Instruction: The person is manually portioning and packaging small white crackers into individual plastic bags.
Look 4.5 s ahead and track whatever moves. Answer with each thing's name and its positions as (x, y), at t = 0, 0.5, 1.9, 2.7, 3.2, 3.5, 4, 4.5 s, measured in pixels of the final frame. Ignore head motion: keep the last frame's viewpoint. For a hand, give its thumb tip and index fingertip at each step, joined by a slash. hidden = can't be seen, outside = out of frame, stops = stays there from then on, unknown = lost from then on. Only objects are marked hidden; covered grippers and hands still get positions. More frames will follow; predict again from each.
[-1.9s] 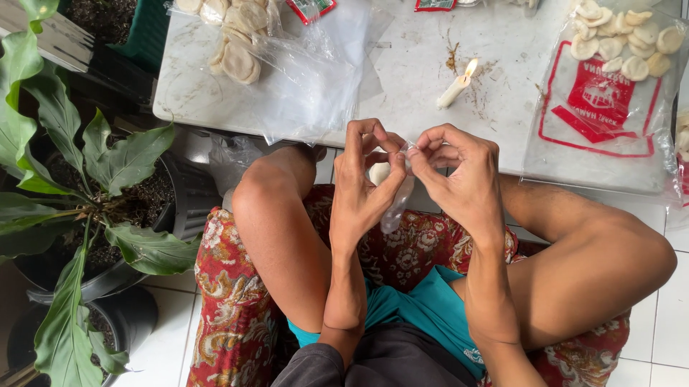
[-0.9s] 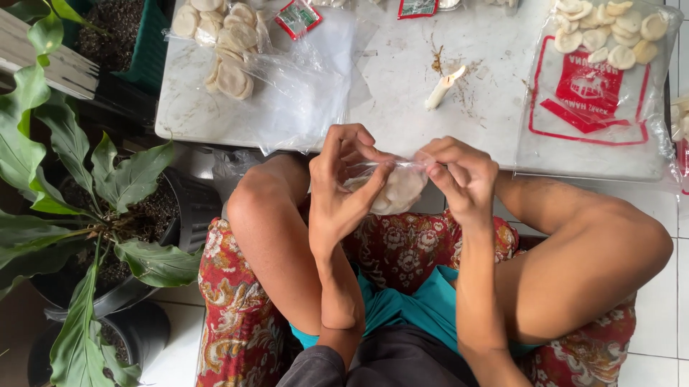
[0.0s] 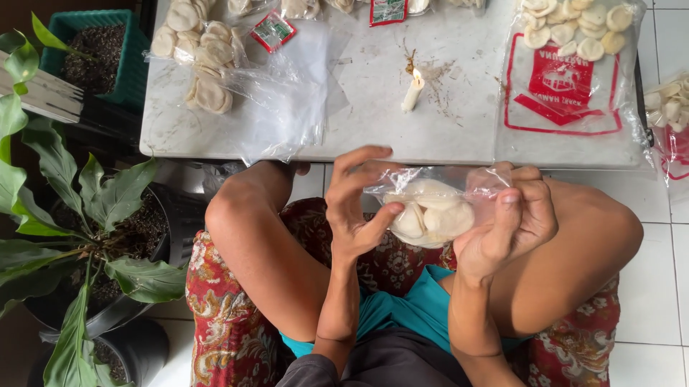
small clear bag of white crackers: (428, 209) (405, 221) outside outside outside stops
small clear bag of white crackers: hidden hidden hidden hidden outside outside (392, 107) (416, 190)
left hand: (406, 201)/(380, 174) (401, 200)/(396, 203) outside outside outside outside (406, 157)/(343, 104) (379, 175)/(375, 165)
right hand: (508, 186)/(488, 197) (446, 222)/(456, 207) outside outside unknown

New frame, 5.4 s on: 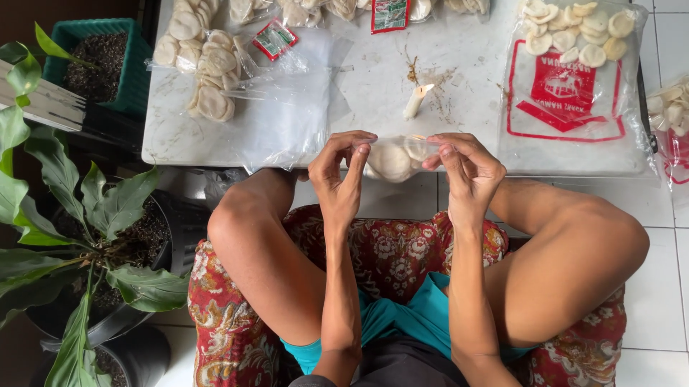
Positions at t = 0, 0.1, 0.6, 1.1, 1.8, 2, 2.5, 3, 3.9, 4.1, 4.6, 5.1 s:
small clear bag of white crackers: (394, 159) (393, 152) (391, 156) (391, 157) (390, 155) (391, 151) (389, 142) (388, 137) (383, 138) (390, 140) (385, 177) (407, 145)
left hand: (367, 140)/(371, 143) (365, 145)/(369, 146) (362, 155)/(365, 160) (358, 157)/(369, 162) (362, 160)/(369, 156) (372, 161)/(369, 150) (369, 144)/(363, 142) (363, 132)/(359, 137) (372, 129)/(363, 109) (370, 129)/(370, 105) (394, 160)/(401, 134) (400, 126)/(378, 111)
right hand: (443, 145)/(433, 140) (438, 147)/(428, 142) (442, 153)/(428, 159) (440, 153)/(442, 145) (437, 153)/(430, 151) (438, 151)/(430, 144) (419, 140)/(421, 138) (426, 122)/(433, 125) (380, 163)/(380, 162) (369, 171)/(370, 170) (410, 136)/(398, 129) (440, 128)/(436, 130)

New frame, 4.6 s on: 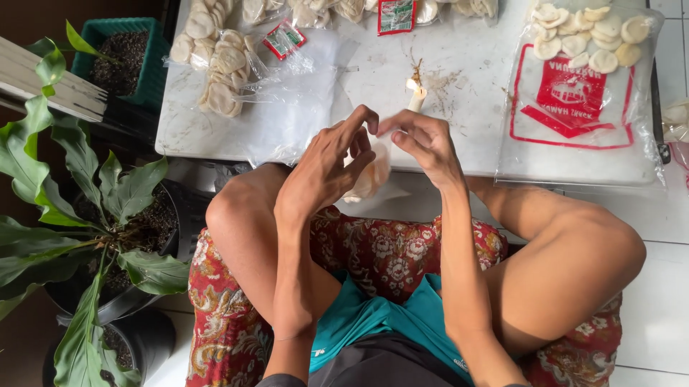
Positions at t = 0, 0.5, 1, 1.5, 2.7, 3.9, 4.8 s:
small clear bag of white crackers: (364, 172) (388, 142) (388, 140) (384, 140) (382, 145) (355, 143) (359, 137)
left hand: (371, 155)/(376, 129) (379, 123)/(359, 108) (366, 123)/(363, 116) (363, 127)/(359, 121) (364, 125)/(368, 129) (341, 111)/(346, 114) (351, 117)/(349, 99)
right hand: (390, 134)/(381, 127) (421, 127)/(418, 128) (431, 126)/(427, 126) (432, 126)/(427, 128) (374, 134)/(374, 125) (382, 152)/(387, 122) (397, 124)/(400, 112)

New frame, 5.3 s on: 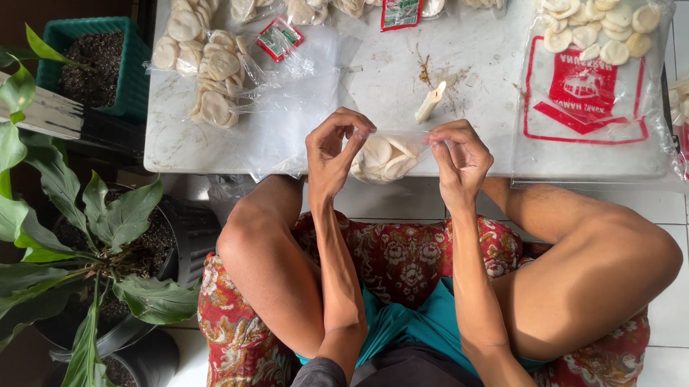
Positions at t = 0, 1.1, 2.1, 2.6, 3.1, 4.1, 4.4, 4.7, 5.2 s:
small clear bag of white crackers: (384, 156) (398, 159) (393, 159) (397, 156) (392, 155) (378, 219) (400, 212) (432, 208) (438, 204)
left hand: (369, 128)/(370, 129) (367, 130)/(371, 141) (365, 132)/(371, 131) (365, 131)/(365, 134) (365, 130)/(368, 132) (370, 191)/(374, 195) (408, 190)/(415, 194) (420, 180)/(421, 174) (433, 172)/(433, 168)
right hand: (433, 135)/(430, 137) (449, 131)/(437, 138) (441, 133)/(445, 131) (451, 127)/(446, 134) (401, 140)/(398, 124) (378, 195)/(377, 194) (419, 189)/(418, 188) (458, 186)/(475, 178) (501, 176)/(521, 174)

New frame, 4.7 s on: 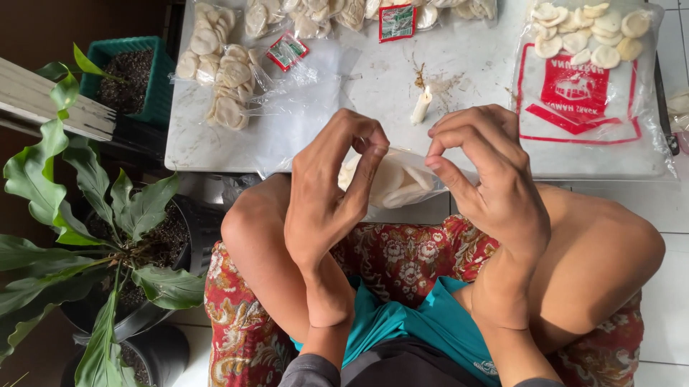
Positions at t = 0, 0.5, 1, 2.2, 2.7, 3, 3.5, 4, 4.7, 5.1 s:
small clear bag of white crackers: (396, 180) (398, 172) (400, 173) (431, 172) (437, 193) (460, 213) (467, 230) (459, 230) (464, 213) (466, 206)
left hand: (383, 151)/(381, 144) (385, 137)/(382, 131) (385, 132)/(382, 126) (375, 129)/(373, 126) (349, 144)/(353, 146) (422, 211)/(416, 155) (480, 220)/(475, 206) (464, 228)/(462, 216) (434, 219)/(436, 207) (427, 208)/(425, 198)
right hand: (423, 163)/(437, 155) (459, 152)/(476, 150) (486, 148)/(498, 154) (527, 147)/(530, 143) (531, 155)/(534, 153) (509, 172)/(512, 174) (492, 200)/(494, 200) (479, 211)/(481, 209) (494, 197)/(496, 197) (519, 181)/(520, 178)

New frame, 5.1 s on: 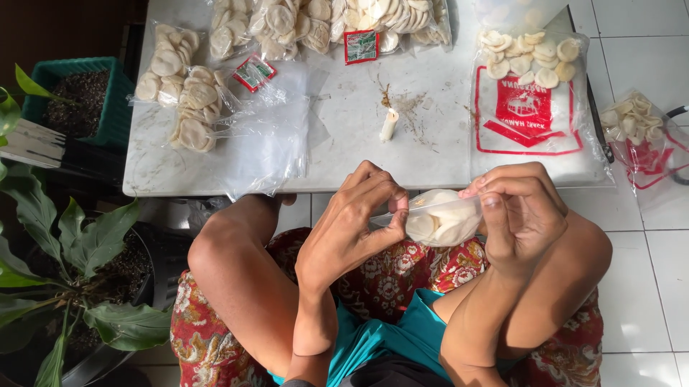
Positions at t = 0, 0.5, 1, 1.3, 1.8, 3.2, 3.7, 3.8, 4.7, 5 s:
small clear bag of white crackers: (440, 217) (448, 208) (449, 202) (451, 195) (440, 190) (400, 175) (386, 179) (387, 187) (326, 174) (335, 183)
left hand: (404, 220)/(402, 211) (393, 218)/(389, 207) (370, 193)/(366, 188) (376, 223)/(389, 168) (396, 189)/(392, 189) (366, 153)/(371, 158) (360, 157)/(367, 162) (362, 161)/(368, 166) (298, 155)/(310, 159) (317, 165)/(325, 168)
right hand: (487, 192)/(487, 189) (507, 177)/(507, 176) (520, 168)/(520, 163) (518, 154)/(517, 154) (514, 160)/(511, 154) (463, 139)/(456, 144) (441, 157)/(434, 160) (441, 162)/(434, 167) (375, 182)/(378, 171) (325, 170)/(324, 158)

